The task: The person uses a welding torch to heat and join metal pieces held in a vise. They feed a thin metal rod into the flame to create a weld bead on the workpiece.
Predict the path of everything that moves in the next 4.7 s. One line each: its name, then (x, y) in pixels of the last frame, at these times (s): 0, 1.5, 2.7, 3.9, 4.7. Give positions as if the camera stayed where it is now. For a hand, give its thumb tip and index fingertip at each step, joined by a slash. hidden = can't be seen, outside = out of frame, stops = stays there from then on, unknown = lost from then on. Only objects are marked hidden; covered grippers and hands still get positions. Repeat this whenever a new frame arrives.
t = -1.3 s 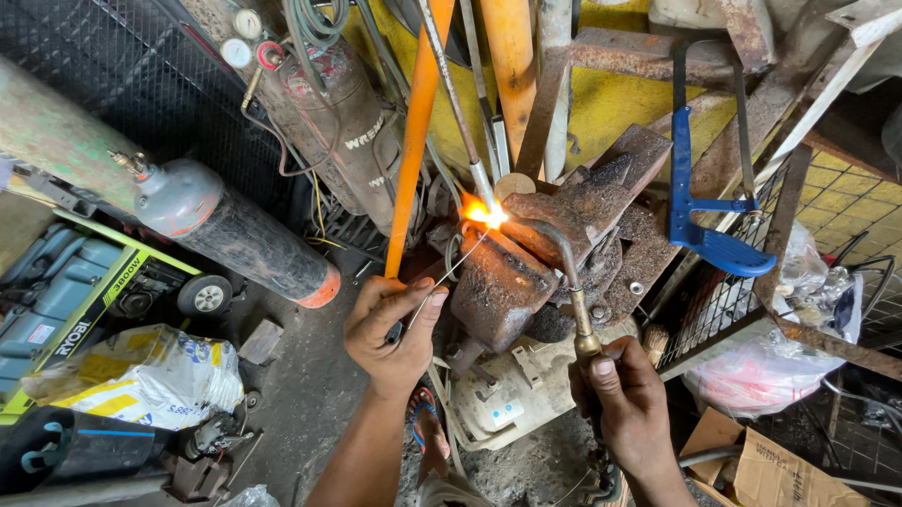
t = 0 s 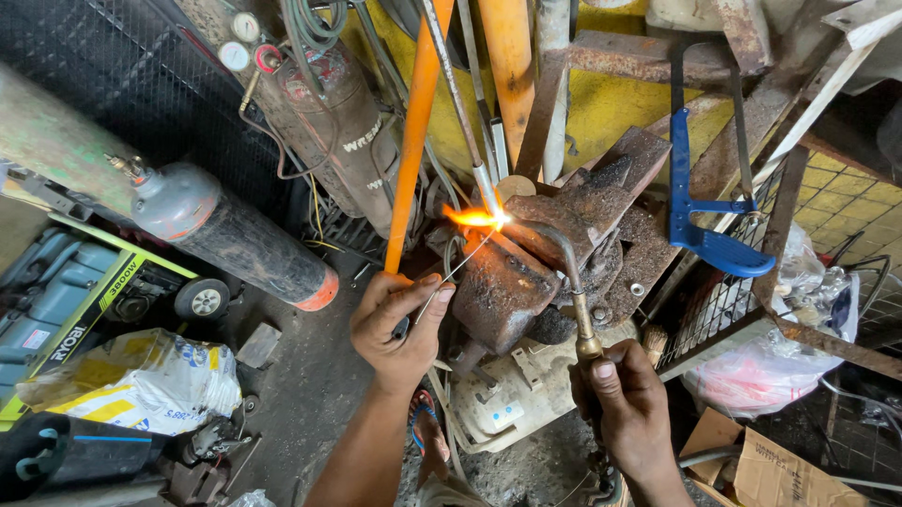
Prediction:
brass gas welding torch: (584, 321) (577, 318) (631, 313) (827, 399) (733, 390)
thin metal filler rod: (454, 269) (442, 267) (404, 226) (516, 171) (499, 179)
left hand: (451, 292)/(434, 280) (435, 291)/(418, 284) (383, 242)/(377, 238) (515, 162)/(520, 167) (492, 160)/(497, 161)
right hand: (602, 362)/(600, 370) (593, 357)/(592, 365) (639, 356)/(634, 364) (810, 447)/(775, 444) (715, 436)/(698, 437)

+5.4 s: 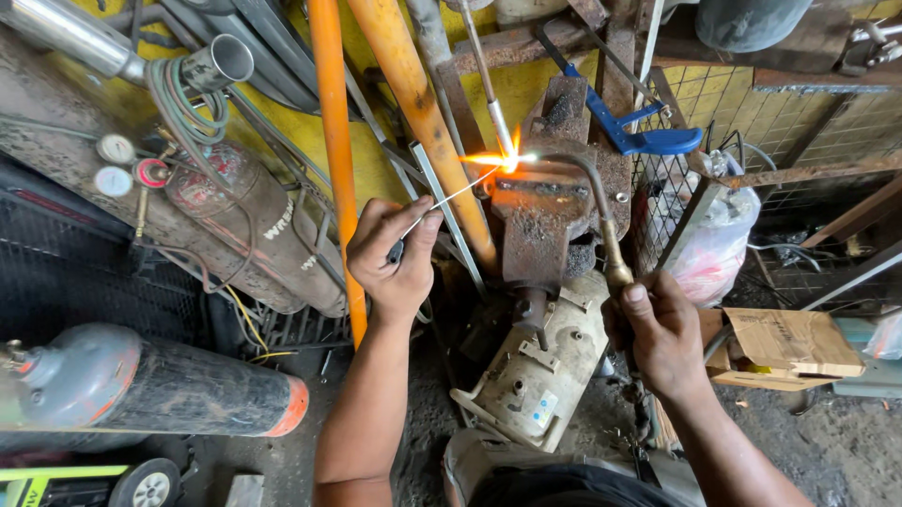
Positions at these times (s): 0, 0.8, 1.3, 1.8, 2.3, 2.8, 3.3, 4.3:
brass gas welding torch: (613, 251) (595, 230) (587, 228) (580, 228) stops
left hand: (438, 215)/(424, 199) (459, 205)/(447, 189) (450, 216)/(436, 204) (449, 211)/(435, 198) (454, 212)/(441, 200) (459, 218)/(447, 204) stops
right hand: (631, 288)/(627, 298) (618, 265)/(619, 279) (611, 261)/(611, 278) (603, 261)/(605, 279) stops

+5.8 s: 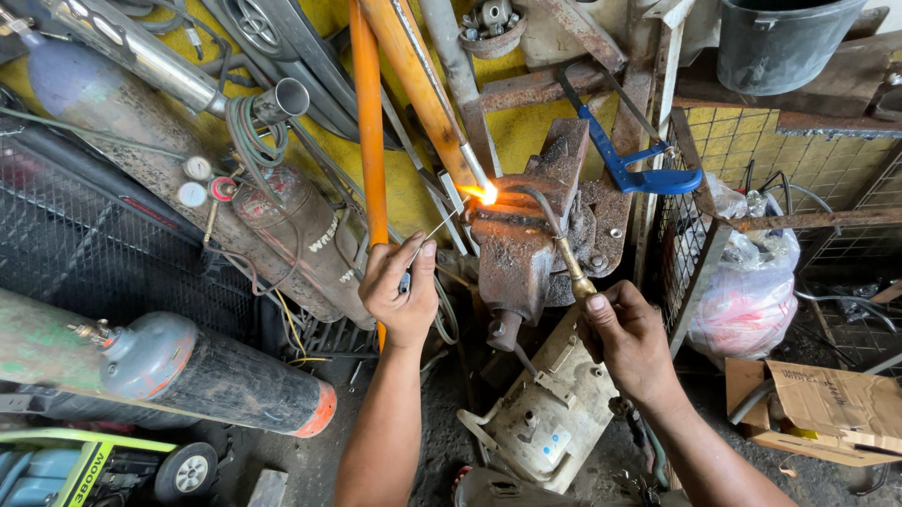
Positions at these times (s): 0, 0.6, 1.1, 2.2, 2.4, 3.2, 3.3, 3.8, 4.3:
brass gas welding torch: (572, 263) (603, 274) (753, 252) (765, 288) (722, 282) (657, 252) (661, 253) (651, 251) (651, 252)
thin metal filler rod: (431, 234) (412, 209) (474, 196) (472, 193) (449, 197) (470, 218) (475, 217) (464, 230) (462, 226)
left hand: (431, 245)/(420, 234) (401, 210)/(404, 218) (466, 188)/(470, 194) (461, 194)/(465, 196) (432, 215)/(435, 212) (468, 231)/(450, 220) (472, 230)/(456, 221) (459, 248)/(442, 237) (458, 242)/(439, 232)
right hand: (593, 297)/(597, 315) (619, 312)/(622, 324) (757, 295)/(741, 292) (746, 341)/(747, 308) (727, 314)/(728, 277) (670, 280)/(675, 245) (675, 282)/(677, 247) (664, 278)/(664, 243) (667, 276)/(668, 242)

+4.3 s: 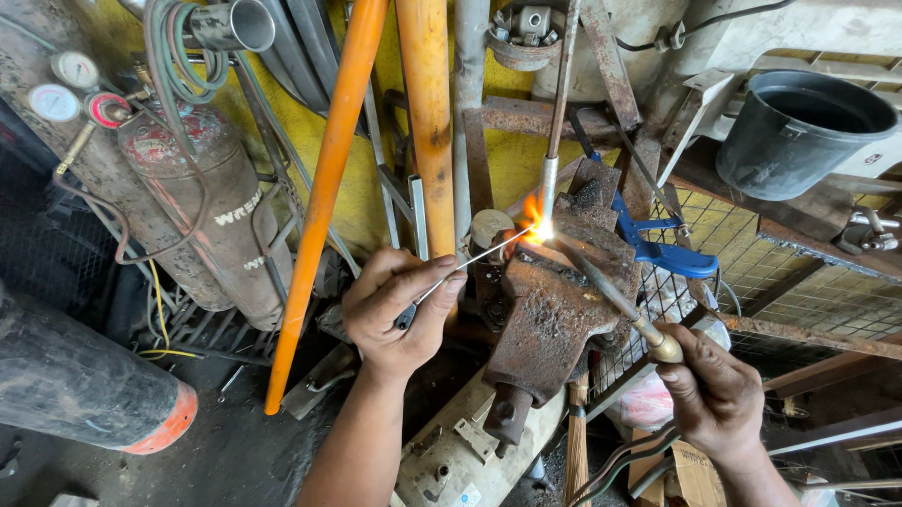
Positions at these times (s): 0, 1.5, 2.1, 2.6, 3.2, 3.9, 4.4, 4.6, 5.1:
brass gas welding torch: (650, 332) (648, 335) (648, 335) (647, 335) (652, 339) (650, 338) (652, 344) (656, 349) (666, 364)
thin metal filler rod: (474, 259) (492, 272) (492, 271) (490, 271) (496, 270) (490, 267) (476, 262) (474, 260) (466, 257)
left hand: (460, 278)/(446, 261) (485, 286)/(474, 269) (484, 288)/(472, 271) (482, 283)/(471, 268) (492, 282)/(482, 264) (483, 282)/(471, 267) (470, 278)/(459, 263) (465, 276)/(454, 261) (459, 271)/(446, 255)
right hand: (663, 363)/(672, 327) (658, 367)/(666, 328) (659, 366)/(666, 328) (659, 366)/(666, 328) (662, 372)/(668, 335) (662, 368)/(668, 333) (663, 372)/(671, 336) (667, 380)/(674, 344) (672, 394)/(685, 360)

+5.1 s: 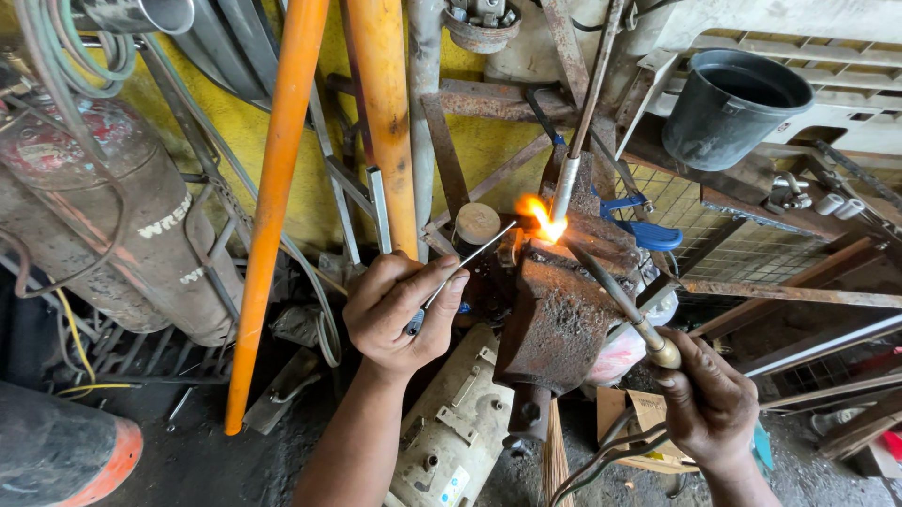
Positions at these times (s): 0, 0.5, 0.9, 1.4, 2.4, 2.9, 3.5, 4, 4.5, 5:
brass gas welding torch: (650, 335) (675, 370) (729, 393) (699, 397) (597, 374) (584, 368) (583, 368) (580, 368) (579, 369) (555, 391)
thin metal filler rod: (468, 259) (431, 229) (444, 214) (439, 226) (522, 268) (514, 274) (517, 276) (504, 275) (508, 275) (495, 281)
left hand: (460, 273)/(449, 260) (429, 237)/(421, 225) (441, 215)/(437, 213) (442, 228)/(438, 222) (497, 296)/(517, 279) (489, 306)/(508, 289) (491, 314)/(512, 295) (478, 314)/(496, 299) (478, 311)/(498, 295) (468, 314)/(487, 299)
right hand: (658, 363)/(666, 330) (684, 403)/(696, 367) (718, 434)/(719, 405) (692, 446)/(691, 417) (617, 426)/(608, 424) (606, 418)/(599, 418) (605, 417)/(598, 417) (600, 417)/(592, 418) (601, 418)/(593, 418) (582, 441)/(575, 440)

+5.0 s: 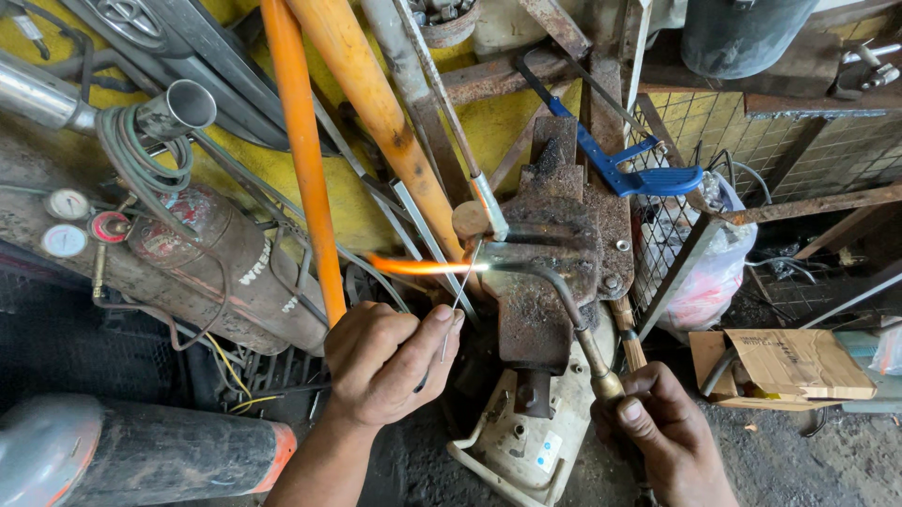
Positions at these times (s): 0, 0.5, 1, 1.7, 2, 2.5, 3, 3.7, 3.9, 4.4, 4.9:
brass gas welding torch: (593, 358) (679, 343) (783, 321) (795, 323) (724, 353) (638, 355) (626, 353) (627, 347) (622, 346) stops
thin metal filler rod: (462, 287) (384, 239) (475, 204) (468, 212) (424, 240) (471, 259) (431, 258) (457, 262) (449, 265) (473, 270) (467, 272)
left hand: (452, 317)/(447, 309) (376, 247)/(377, 250) (468, 203)/(467, 208) (459, 212)/(457, 216) (417, 260)/(403, 253) (476, 269)/(457, 258) (421, 277)/(404, 270) (451, 276)/(433, 269) (444, 286)/(424, 278) (474, 287)/(455, 278) (460, 295)/(441, 290)
right hand: (626, 402)/(622, 402) (697, 395)/(694, 387) (786, 384)/(775, 409) (796, 394)/(787, 400) (725, 414)/(721, 421) (646, 412)/(644, 407) (636, 409)/(633, 401) (636, 404)/(634, 397) (634, 403)/(630, 397) stops

